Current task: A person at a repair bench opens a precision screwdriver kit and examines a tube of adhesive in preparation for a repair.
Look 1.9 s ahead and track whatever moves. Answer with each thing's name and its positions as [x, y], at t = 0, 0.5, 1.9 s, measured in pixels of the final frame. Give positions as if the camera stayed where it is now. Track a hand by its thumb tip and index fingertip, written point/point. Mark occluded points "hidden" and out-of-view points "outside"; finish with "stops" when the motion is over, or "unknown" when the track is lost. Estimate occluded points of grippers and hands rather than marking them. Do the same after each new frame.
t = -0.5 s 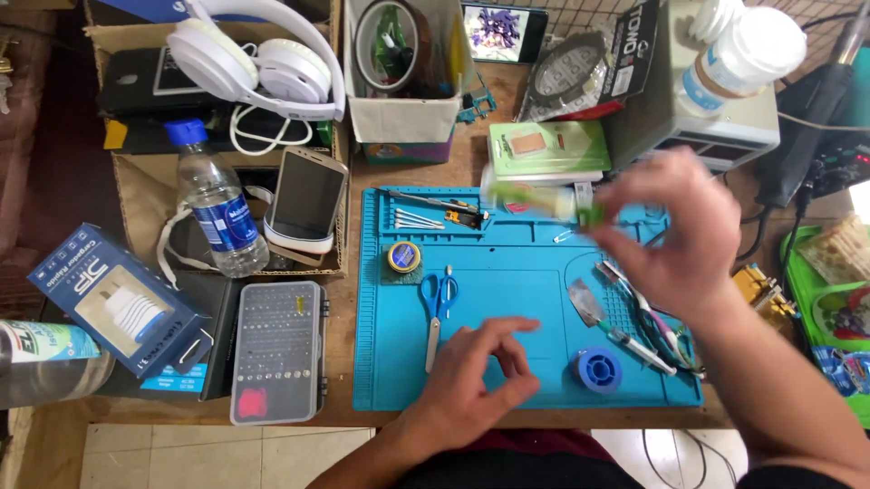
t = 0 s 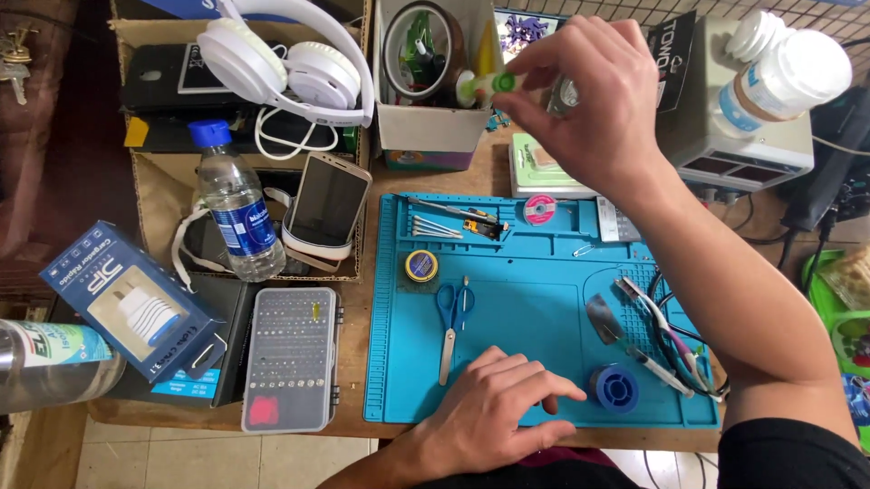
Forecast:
left hand: [574, 426]/[581, 395] [582, 431]/[586, 404] [382, 350]/[429, 267]
right hand: [489, 91]/[523, 70] [480, 100]/[487, 75] [553, 185]/[555, 148]

